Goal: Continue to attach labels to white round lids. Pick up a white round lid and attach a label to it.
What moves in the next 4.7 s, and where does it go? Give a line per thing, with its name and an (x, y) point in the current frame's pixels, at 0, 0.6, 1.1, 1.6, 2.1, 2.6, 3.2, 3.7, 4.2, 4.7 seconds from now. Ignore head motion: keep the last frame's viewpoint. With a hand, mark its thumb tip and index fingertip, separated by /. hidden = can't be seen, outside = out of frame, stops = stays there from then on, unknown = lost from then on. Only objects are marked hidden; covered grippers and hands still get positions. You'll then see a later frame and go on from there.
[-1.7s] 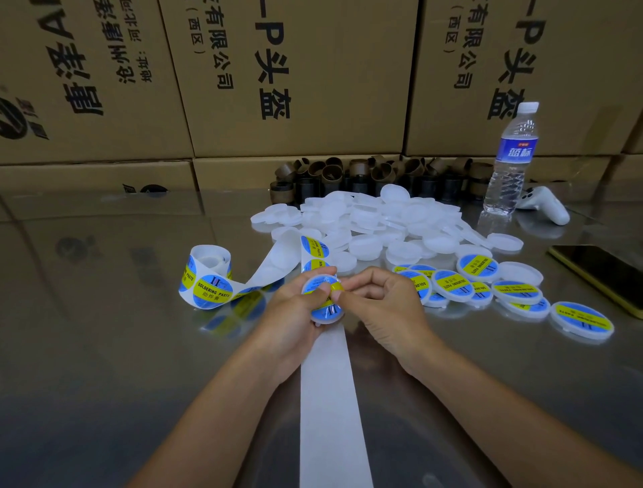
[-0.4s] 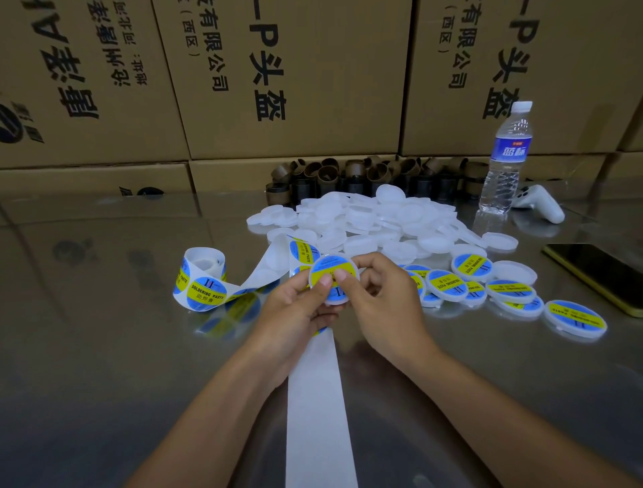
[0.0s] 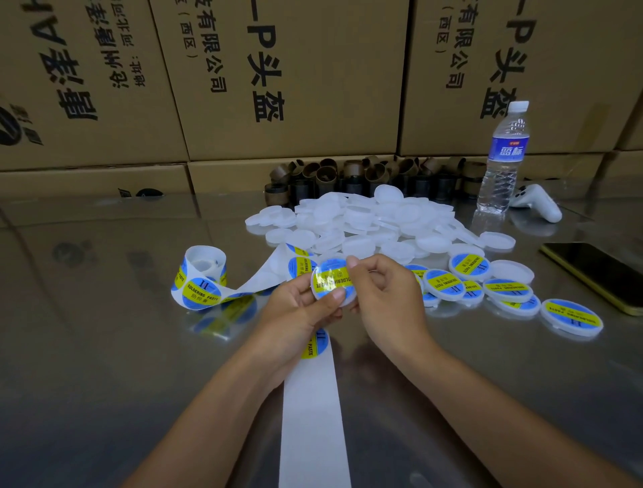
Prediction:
white round lid with label: (334, 281) (326, 271) (386, 247) (416, 274) (425, 273) stops
white round lid: hidden hidden hidden hidden hidden hidden (328, 271) (307, 289) (305, 295) (285, 293)
label roll with backing strip: (312, 342) (312, 342) (312, 342) (312, 342) (312, 342) (312, 342) (312, 342) (312, 342) (314, 340) (343, 302)
round blue and yellow label: (313, 343) (313, 343) (313, 343) (313, 343) (313, 343) (313, 343) (313, 343) (313, 343) (313, 343) (341, 302)
left hand: (342, 291)/(347, 276) (316, 262)/(335, 268) (317, 269)/(326, 259) (316, 272)/(322, 264) (313, 275)/(322, 266) (317, 277)/(328, 269) (287, 256)/(320, 262) (317, 263)/(327, 253) (306, 270)/(317, 261) (291, 267)/(297, 260)
right hand: (348, 255)/(344, 277) (334, 270)/(334, 253) (406, 238)/(397, 234) (441, 266)/(447, 257) (427, 239)/(423, 247) (393, 249)/(422, 249) (335, 266)/(349, 265) (322, 281)/(328, 297) (324, 306)/(323, 271) (363, 269)/(366, 261)

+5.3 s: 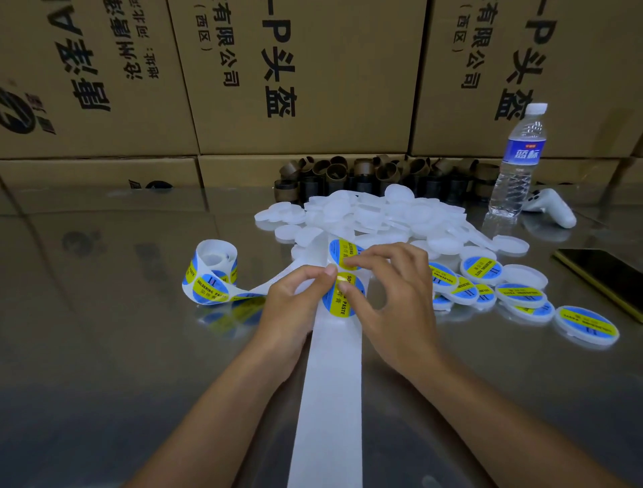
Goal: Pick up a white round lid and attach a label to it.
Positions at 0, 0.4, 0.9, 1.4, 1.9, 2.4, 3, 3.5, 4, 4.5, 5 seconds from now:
white round lid: (304, 287) hidden hidden hidden (297, 286) (286, 278) (329, 301) (326, 295) stops
label roll with backing strip: (341, 300) (337, 300) (336, 300) (332, 304) (334, 298) (321, 310) (305, 380) stops
round blue and yellow label: (343, 296) (341, 294) (339, 296) (338, 303) (356, 294) (359, 223) (366, 234) (333, 281) (328, 292) stops
left hand: (337, 264)/(343, 281) (329, 264)/(345, 281) (330, 270)/(351, 281) (331, 267)/(338, 278) (322, 268)/(325, 273) (307, 263)/(311, 259) (314, 253)/(348, 273) (301, 247)/(343, 259) (305, 247)/(343, 258) (342, 276)/(348, 255) (340, 276)/(349, 259)
right hand: (343, 276)/(347, 257) (341, 278)/(343, 261) (343, 280)/(341, 272) (348, 290)/(344, 286) (373, 271)/(366, 283) (333, 286)/(348, 229) (371, 250)/(364, 234) (353, 274)/(345, 276) (335, 284)/(345, 287) (338, 283)/(347, 287) (346, 276)/(347, 288)

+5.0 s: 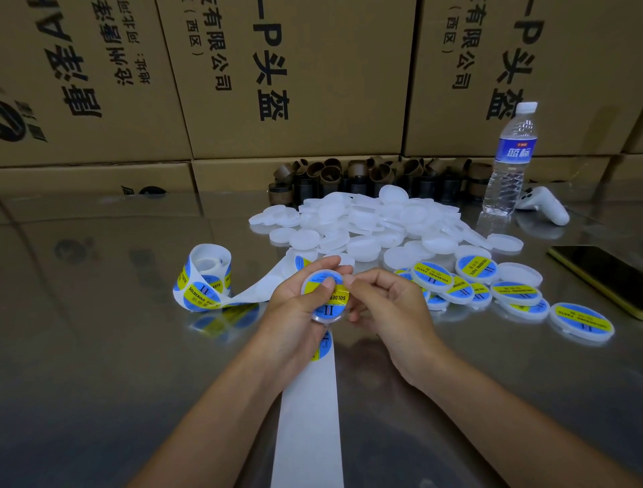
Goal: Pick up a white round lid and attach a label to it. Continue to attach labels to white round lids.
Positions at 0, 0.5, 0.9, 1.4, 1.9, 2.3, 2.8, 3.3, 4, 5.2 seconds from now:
white round lid: (325, 297) (335, 295) (340, 295) (346, 278) (341, 275) (348, 274) (371, 294) (371, 299) stops
white round lid: (339, 262) (339, 262) (339, 262) (339, 262) (339, 262) (339, 262) (339, 262) (339, 262) (333, 264) (310, 284)
round blue and yellow label: (325, 296) (335, 295) (340, 295) (346, 278) (341, 275) (348, 274) (371, 293) (371, 299) stops
left hand: (334, 278)/(343, 260) (335, 269)/(355, 256) (337, 269)/(357, 259) (347, 282)/(350, 278) (339, 280)/(344, 276) (334, 274)/(347, 274) (320, 274)/(334, 274) (315, 274)/(328, 273) (314, 273)/(328, 273) (306, 261)/(323, 259)
right hand: (340, 277)/(341, 290) (340, 279)/(366, 290) (347, 270)/(336, 281) (349, 267)/(350, 280) (350, 278)/(349, 253) (362, 265)/(362, 258) (384, 275)/(385, 279) (375, 258)/(365, 253) (328, 257)/(354, 262) (325, 314)/(325, 290)

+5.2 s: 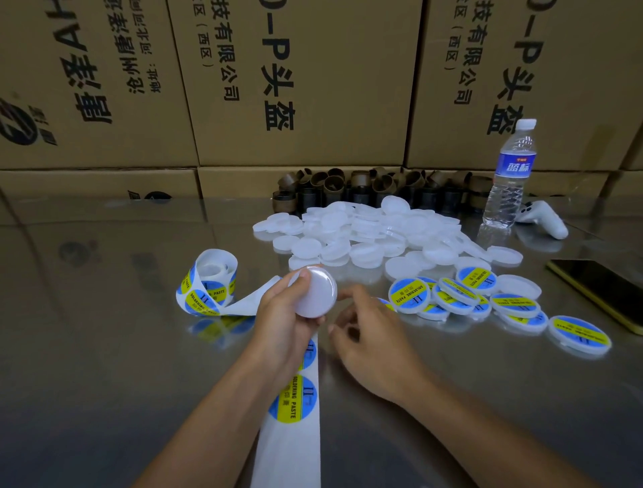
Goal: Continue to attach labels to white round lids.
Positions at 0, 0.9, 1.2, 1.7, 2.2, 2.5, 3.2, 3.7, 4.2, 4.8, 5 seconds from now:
white round lid: (313, 292) (304, 284) (296, 296) (308, 307) (303, 301) (302, 301) (292, 301) (292, 301) (318, 307) (322, 313) (321, 311)
label roll with backing strip: (300, 374) (331, 324) (350, 312) (346, 314) (340, 315) (339, 314) (332, 313) (327, 316) (330, 345) stops
round blue and yellow label: (293, 398) (327, 366) (350, 325) (346, 316) (342, 308) (341, 309) (357, 313) (364, 217) (366, 230) (332, 281) (324, 300)
left hand: (310, 269)/(327, 267) (303, 262)/(314, 247) (308, 268)/(314, 262) (341, 292)/(335, 280) (324, 280)/(328, 278) (328, 281)/(323, 274) (321, 286)/(309, 280) (320, 287)/(306, 279) (311, 262)/(331, 277) (296, 266)/(342, 277) (295, 266)/(340, 279)
right hand: (328, 322)/(328, 298) (328, 304)/(348, 257) (363, 268)/(392, 250) (358, 267)/(368, 260) (332, 290)/(336, 284) (332, 293)/(340, 290) (367, 268)/(353, 297) (344, 280)/(352, 227) (345, 277)/(351, 232) (349, 279)/(341, 281) (336, 293)/(334, 295)

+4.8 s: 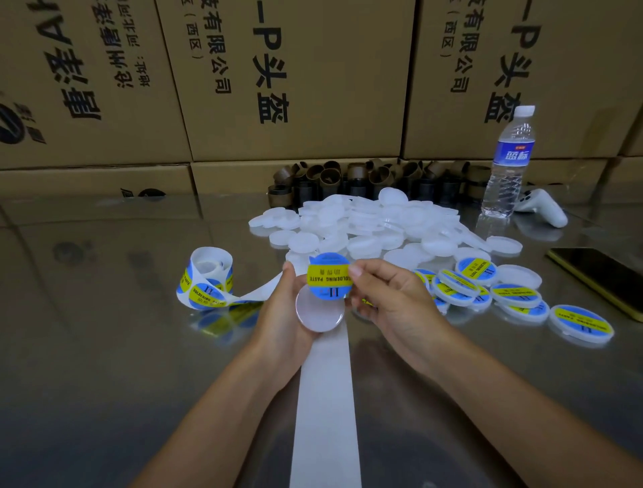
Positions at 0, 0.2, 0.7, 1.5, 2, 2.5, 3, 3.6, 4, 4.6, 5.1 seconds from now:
white round lid: (320, 308) (319, 306) (318, 306) (321, 307) (324, 309) (328, 304) (337, 292) (347, 285) (343, 281) (347, 272) (388, 275)
round blue and yellow label: (330, 276) (321, 295) (319, 305) (321, 307) (324, 309) (328, 304) (337, 292) (347, 285) (343, 281) (347, 272) (388, 275)
left hand: (292, 261)/(339, 271) (292, 261)/(338, 273) (294, 260)/(333, 280) (307, 264)/(337, 278) (325, 280)/(340, 279) (328, 285)/(343, 275) (329, 277)/(349, 279) (350, 300)/(351, 285) (329, 274)/(346, 279) (333, 270)/(346, 274) (319, 279)/(329, 273)
right hand: (347, 272)/(339, 275) (333, 287)/(332, 290) (326, 297)/(337, 300) (328, 297)/(342, 302) (330, 297)/(342, 303) (331, 289)/(347, 295) (345, 272)/(340, 284) (348, 265)/(348, 269) (347, 270)/(351, 262) (359, 265)/(354, 251) (394, 267)/(400, 278)

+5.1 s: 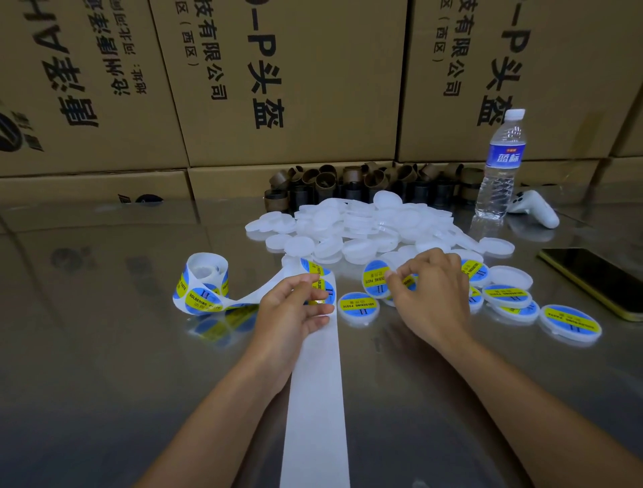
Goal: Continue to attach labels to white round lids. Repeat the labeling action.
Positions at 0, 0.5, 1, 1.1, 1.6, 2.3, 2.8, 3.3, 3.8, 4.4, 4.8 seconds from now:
white round lid: (379, 279) (365, 295) stops
white round lid: hidden (389, 260) (389, 260) (389, 260) (388, 260) (338, 290) (309, 295) (294, 294) (307, 297) (290, 296) (308, 310)
label roll with backing strip: (321, 334) (321, 334) (321, 334) (321, 334) (321, 334) (321, 334) (321, 334) (321, 334) (317, 329) (344, 292) (352, 301)
round blue and yellow label: (379, 279) (365, 293) stops
left hand: (313, 282)/(324, 277) (312, 284)/(324, 278) (312, 283)/(326, 278) (313, 283)/(325, 279) (310, 285)/(325, 280) (314, 269)/(335, 277) (309, 276)/(323, 281) (293, 274)/(305, 272) (306, 275)/(321, 277) (293, 276)/(299, 264) (318, 281)/(330, 278)
right hand: (388, 270)/(393, 281) (385, 280)/(392, 284) (382, 258)/(394, 250) (381, 263)/(394, 252) (401, 256)/(390, 262) (357, 273)/(348, 279) (346, 295)/(343, 277) (329, 305)/(311, 282) (326, 316)/(304, 300) (354, 280)/(355, 273) (358, 282)/(347, 264)

